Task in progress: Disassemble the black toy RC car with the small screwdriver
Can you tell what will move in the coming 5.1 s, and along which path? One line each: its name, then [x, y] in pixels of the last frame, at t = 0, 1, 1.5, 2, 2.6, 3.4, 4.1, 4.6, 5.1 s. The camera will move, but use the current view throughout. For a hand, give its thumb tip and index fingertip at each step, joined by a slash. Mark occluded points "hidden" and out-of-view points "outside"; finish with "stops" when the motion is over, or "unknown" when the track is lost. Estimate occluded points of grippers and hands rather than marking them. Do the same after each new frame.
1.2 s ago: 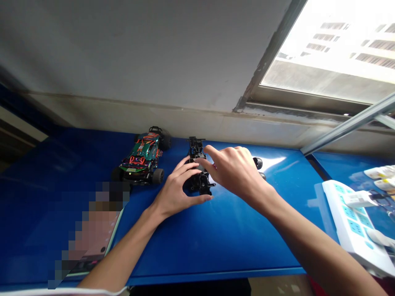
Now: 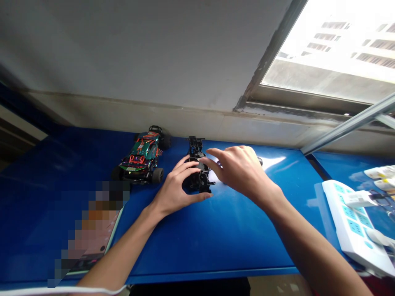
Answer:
right hand: [205, 157]/[207, 152] [206, 160]/[197, 144] [208, 158]/[197, 141] [205, 157]/[206, 152] [205, 158]/[202, 147] [206, 157]/[202, 149] [207, 156]/[208, 153] stops

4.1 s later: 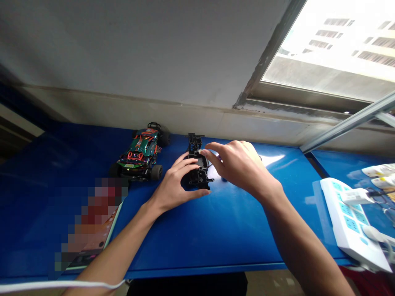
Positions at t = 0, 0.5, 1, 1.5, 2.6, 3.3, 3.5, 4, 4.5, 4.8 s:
right hand: [206, 152]/[207, 150] [205, 153]/[204, 149] [204, 152]/[204, 151] [205, 154]/[196, 141] [201, 152]/[206, 149] [206, 155]/[194, 136] [200, 151]/[215, 161] [203, 153]/[208, 152] [205, 155]/[196, 141] [203, 154]/[204, 150]

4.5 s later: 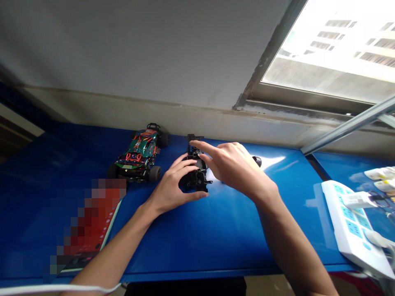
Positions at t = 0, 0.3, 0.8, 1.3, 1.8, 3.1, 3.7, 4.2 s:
right hand: [204, 156]/[194, 142] [201, 156]/[203, 152] [204, 156]/[193, 144] [206, 156]/[190, 137] [203, 156]/[200, 143] [207, 157]/[192, 140] [203, 155]/[203, 152] [206, 157]/[193, 141]

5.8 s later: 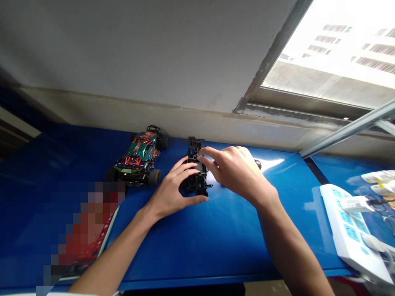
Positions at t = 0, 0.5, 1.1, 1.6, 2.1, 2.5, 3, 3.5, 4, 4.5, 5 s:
small purple-handled screwdriver: [215, 166] [215, 165] [215, 165] [214, 167] [211, 162] [205, 171] [224, 163] [221, 163] [202, 172] hidden hidden
right hand: [204, 159]/[201, 152] [210, 161]/[193, 142] [210, 162]/[197, 143] [208, 164]/[195, 141] [211, 159]/[195, 142] [212, 163]/[191, 144] [223, 166]/[198, 137] [219, 170]/[192, 145] [204, 172]/[177, 158] [193, 177]/[159, 154] [196, 176]/[169, 153]

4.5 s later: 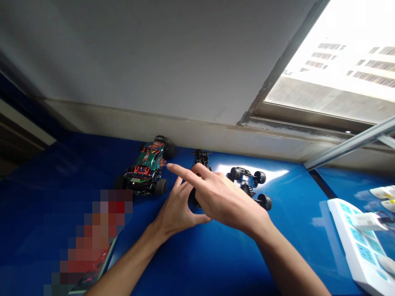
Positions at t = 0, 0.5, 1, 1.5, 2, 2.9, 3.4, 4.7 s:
left hand: [208, 211]/[209, 181] [210, 210]/[208, 186] [213, 215]/[208, 188] [212, 214]/[208, 188] [215, 216]/[208, 189] [213, 215]/[204, 184] stops
right hand: [201, 188]/[170, 165] [204, 188]/[179, 165] [204, 180]/[184, 161] [203, 186]/[175, 162] [204, 178]/[187, 162] [205, 184]/[182, 158] [206, 179]/[187, 161] [206, 179]/[189, 162]

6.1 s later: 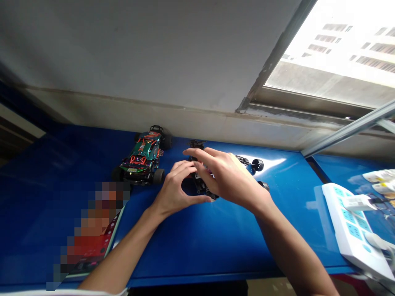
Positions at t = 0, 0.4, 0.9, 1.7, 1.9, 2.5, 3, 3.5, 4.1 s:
small purple-handled screwdriver: [208, 169] [208, 172] [209, 175] [211, 169] [212, 168] [221, 159] [229, 154] [232, 159] [224, 165]
left hand: [211, 199]/[203, 173] [211, 199]/[203, 173] [211, 198]/[202, 173] [211, 200]/[203, 173] [211, 199]/[204, 172] [196, 173]/[199, 172] [184, 175]/[189, 177] [192, 184]/[202, 169] [207, 197]/[205, 168]
right hand: [202, 167]/[184, 152] [203, 166]/[184, 151] [202, 170]/[178, 147] [204, 166]/[182, 150] [208, 167]/[183, 145] [217, 160]/[196, 132] [225, 155]/[203, 127] [230, 160]/[205, 134] [220, 164]/[196, 144]

